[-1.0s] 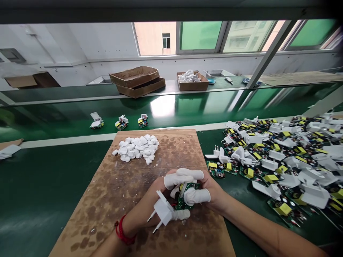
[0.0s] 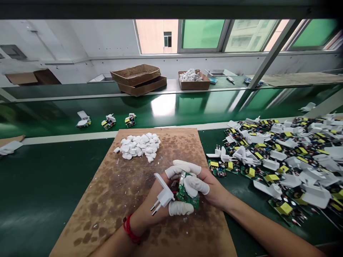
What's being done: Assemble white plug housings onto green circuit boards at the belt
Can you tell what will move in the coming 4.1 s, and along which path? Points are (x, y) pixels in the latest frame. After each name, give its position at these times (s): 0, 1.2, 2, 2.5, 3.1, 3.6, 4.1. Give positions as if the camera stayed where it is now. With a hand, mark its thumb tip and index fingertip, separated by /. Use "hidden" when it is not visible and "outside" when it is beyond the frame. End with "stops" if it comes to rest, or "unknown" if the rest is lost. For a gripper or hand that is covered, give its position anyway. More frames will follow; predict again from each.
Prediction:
green circuit board with white plug: (186, 191) (189, 194) (166, 166) (168, 167) (177, 183) (172, 172) (172, 171)
flat oval white putty pad: (190, 187) (193, 193) (171, 165) (173, 166) (183, 183) (178, 172) (178, 171)
left hand: (199, 212)/(194, 171) (196, 220)/(196, 175) (181, 179)/(175, 168) (179, 177)/(176, 162) (188, 199)/(192, 170) (182, 181)/(180, 159) (184, 179)/(179, 157)
right hand: (187, 179)/(173, 163) (192, 165)/(177, 165) (178, 182)/(172, 180) (183, 167)/(182, 166) (180, 176)/(184, 172) (187, 169)/(187, 167) (191, 166)/(188, 165)

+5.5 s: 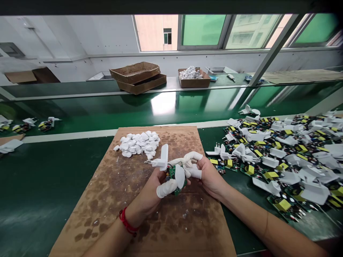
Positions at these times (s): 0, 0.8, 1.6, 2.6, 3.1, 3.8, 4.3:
green circuit board with white plug: (176, 177) (172, 173) (185, 184) (187, 191) (190, 204) (194, 209) (195, 210)
flat oval white putty pad: (180, 176) (176, 171) hidden hidden hidden hidden hidden
small white putty lump: hidden hidden (198, 155) (195, 180) hidden hidden hidden
left hand: (178, 183)/(185, 160) (178, 171)/(181, 173) (194, 201)/(183, 156) (195, 212)/(180, 151) (195, 234)/(180, 153) (193, 252)/(182, 157) (200, 255)/(187, 157)
right hand: (182, 173)/(185, 163) (183, 165)/(176, 158) (194, 159)/(193, 146) (193, 193)/(177, 168) (201, 194)/(185, 189) (210, 215)/(192, 202) (212, 214)/(191, 215)

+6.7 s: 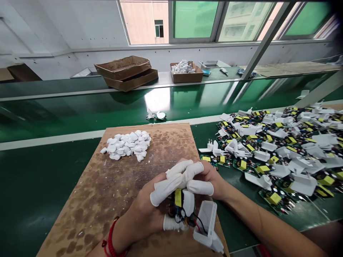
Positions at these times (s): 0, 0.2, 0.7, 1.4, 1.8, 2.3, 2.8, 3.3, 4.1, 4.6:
green circuit board with white plug: (181, 204) (182, 205) (182, 203) (177, 196) (178, 199) (178, 199) (177, 197) stops
small white putty lump: (188, 202) (189, 202) (189, 198) (180, 188) (181, 188) (181, 188) (180, 187) stops
left hand: (189, 229)/(188, 176) (188, 217)/(190, 174) (189, 223)/(190, 178) (185, 225)/(171, 156) (187, 226)/(174, 156) (183, 226)/(172, 158) (185, 222)/(172, 155) (185, 220)/(171, 155) (188, 218)/(176, 155) (188, 215)/(178, 155)
right hand: (188, 189)/(185, 197) (186, 188)/(181, 192) (183, 184)/(173, 189) (188, 186)/(171, 175) (187, 188)/(175, 184) (187, 188)/(174, 187) (187, 187)/(171, 181) (186, 187)/(171, 180) (186, 185)/(172, 184) (185, 185)/(169, 180)

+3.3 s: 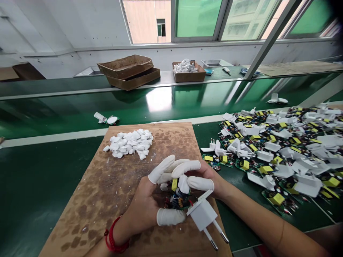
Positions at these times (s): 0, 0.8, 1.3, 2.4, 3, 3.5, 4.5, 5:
left hand: (188, 217)/(173, 153) (191, 215)/(178, 154) (191, 213)/(181, 154) (192, 216)/(177, 152) (193, 215)/(179, 152) (190, 214)/(177, 153) (190, 215)/(180, 157) (190, 214)/(181, 157)

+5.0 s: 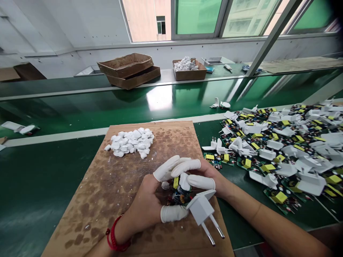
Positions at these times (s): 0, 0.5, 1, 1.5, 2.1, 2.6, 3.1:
green circuit board with white plug: (181, 191) (181, 192) (181, 191) (181, 191) (181, 191) (181, 191) (161, 163)
left hand: (191, 212)/(182, 155) (191, 214)/(183, 156) (191, 212)/(185, 157) (192, 211)/(187, 156) (192, 212)/(187, 154) (191, 213)/(184, 157) (153, 155)/(171, 155)
right hand: (188, 181)/(173, 178) (188, 183)/(173, 179) (187, 181)/(173, 179) (187, 181)/(173, 179) (188, 182)/(173, 179) (188, 182)/(173, 179) (180, 170)/(167, 155)

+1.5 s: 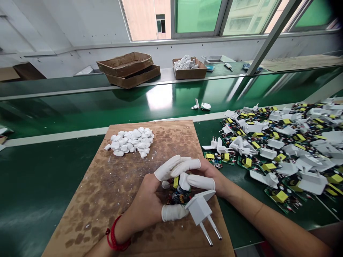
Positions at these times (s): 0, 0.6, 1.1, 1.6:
green circuit board with white plug: (181, 191) (181, 191) (181, 191) (161, 162)
left hand: (192, 211)/(187, 155) (193, 211)/(187, 154) (191, 212)/(184, 156) (152, 154)/(170, 154)
right hand: (187, 181)/(172, 179) (188, 181)/(173, 179) (188, 181)/(173, 179) (180, 170)/(167, 155)

